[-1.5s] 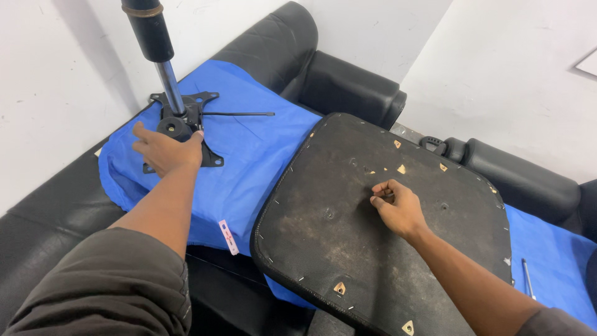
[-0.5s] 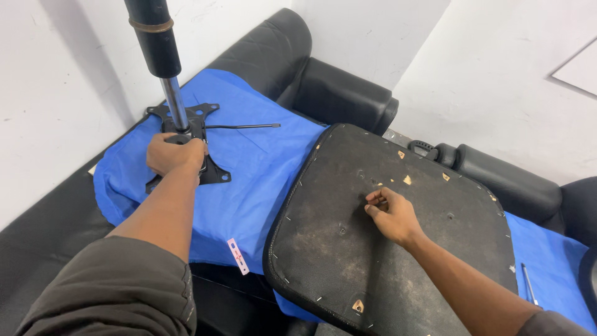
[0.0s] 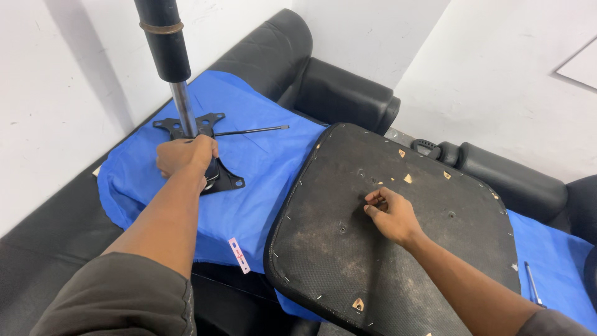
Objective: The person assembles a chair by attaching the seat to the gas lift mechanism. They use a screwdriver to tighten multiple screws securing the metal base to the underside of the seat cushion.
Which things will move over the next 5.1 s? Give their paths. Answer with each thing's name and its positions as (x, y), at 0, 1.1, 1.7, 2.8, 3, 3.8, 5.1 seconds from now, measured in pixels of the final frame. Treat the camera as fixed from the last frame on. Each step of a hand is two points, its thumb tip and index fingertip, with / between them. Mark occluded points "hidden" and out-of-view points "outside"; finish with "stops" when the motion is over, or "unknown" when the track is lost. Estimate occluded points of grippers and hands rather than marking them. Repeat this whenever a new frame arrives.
black gas lift cylinder with metal mounting plate: (183, 105) (346, 139) (396, 173) (455, 213) (453, 214) (437, 203) (435, 201)
left hand: (214, 152)/(207, 150) (377, 190)/(363, 184) (446, 229)/(415, 214) (426, 237)/(384, 222) (421, 238)/(380, 205) (427, 244)/(385, 212) (431, 240)/(386, 209)
right hand: (368, 208)/(369, 203) (385, 240)/(387, 211) (428, 254)/(422, 239) (463, 290)/(465, 248) (471, 292)/(465, 246) (466, 271)/(461, 226) (466, 268)/(460, 226)

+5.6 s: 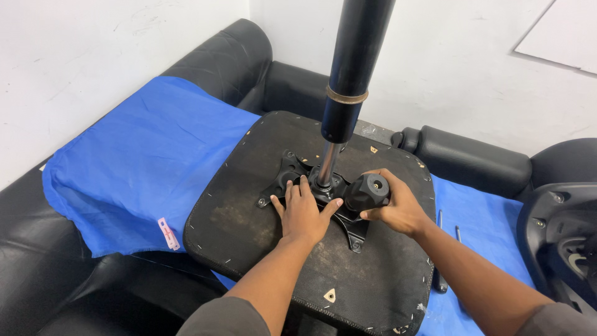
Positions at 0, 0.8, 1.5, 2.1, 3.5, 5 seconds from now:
left hand: (342, 204)/(300, 178) (343, 217)/(299, 177) (347, 225)/(299, 178) stops

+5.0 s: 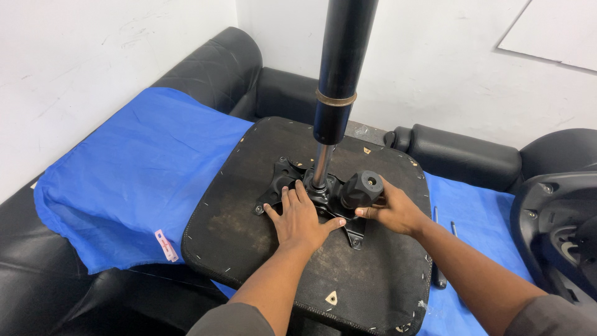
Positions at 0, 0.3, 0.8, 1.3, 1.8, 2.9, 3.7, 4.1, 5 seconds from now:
right hand: (356, 214)/(361, 181) (357, 213)/(362, 181) (356, 211)/(361, 180) (357, 212)/(361, 182) (356, 212)/(362, 180) (410, 236)/(410, 232) (503, 297)/(504, 292) (492, 298)/(499, 289) (484, 292)/(489, 287)

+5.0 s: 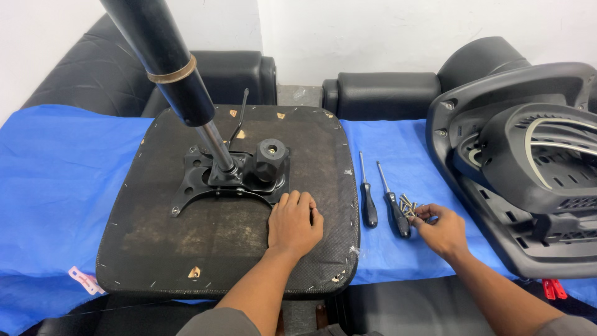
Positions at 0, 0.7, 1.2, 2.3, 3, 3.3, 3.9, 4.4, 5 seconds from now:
slim black-handled screwdriver: (366, 189) (366, 189) (366, 189) (366, 189) (366, 189) (366, 189) (367, 188) (368, 163) (288, 171)
metal screw: (413, 217) (432, 199) hidden (280, 212) (276, 213) (281, 210) (283, 210) (281, 212) (279, 208)
left hand: (313, 211)/(310, 209) (313, 211)/(309, 209) (293, 221)/(292, 214) (279, 221)/(273, 214) (279, 222)/(273, 213) (288, 218)/(275, 212) (286, 214)/(278, 215) (287, 219)/(274, 214) (282, 212)/(278, 208)
right hand: (414, 220)/(418, 214) (433, 202)/(426, 195) (378, 182)/(376, 179) (290, 212)/(284, 206) (277, 214)/(287, 209) (293, 192)/(304, 195) (364, 211)/(380, 196) (365, 165)/(376, 154) (279, 147)/(298, 127)

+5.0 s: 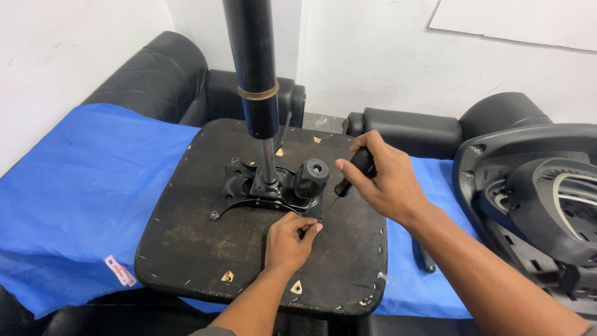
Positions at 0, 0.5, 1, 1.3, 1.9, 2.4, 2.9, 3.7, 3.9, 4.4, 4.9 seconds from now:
slim black-handled screwdriver: (344, 187) (338, 190) (329, 190) (329, 192) (328, 194) (329, 195) (329, 195) (325, 199) stops
right hand: (340, 164)/(358, 149) (327, 169)/(350, 154) (314, 166)/(340, 152) (314, 166)/(340, 156) (313, 171)/(340, 159) (323, 182)/(348, 172) (329, 180)/(347, 176) (327, 187)/(326, 176) (320, 185)/(322, 175) (317, 182)/(337, 178) (321, 184)/(331, 174)

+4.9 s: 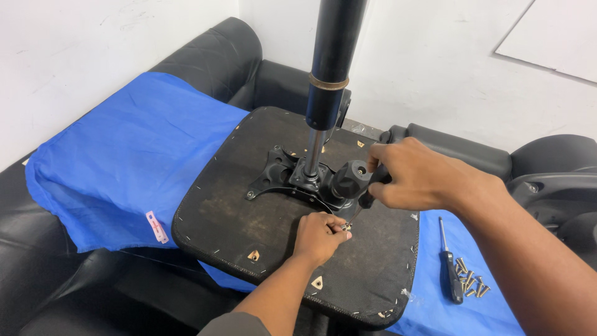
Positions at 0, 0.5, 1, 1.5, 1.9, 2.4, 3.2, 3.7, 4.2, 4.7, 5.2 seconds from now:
right hand: (370, 185)/(380, 178) (369, 179)/(390, 186) (364, 175)/(383, 175) (366, 182)/(381, 178) (367, 175)/(387, 179) (370, 185)/(377, 171) (370, 175)/(382, 154) (368, 168)/(384, 161) (373, 174)/(379, 165) (375, 187)/(382, 173) (371, 190)/(371, 176)

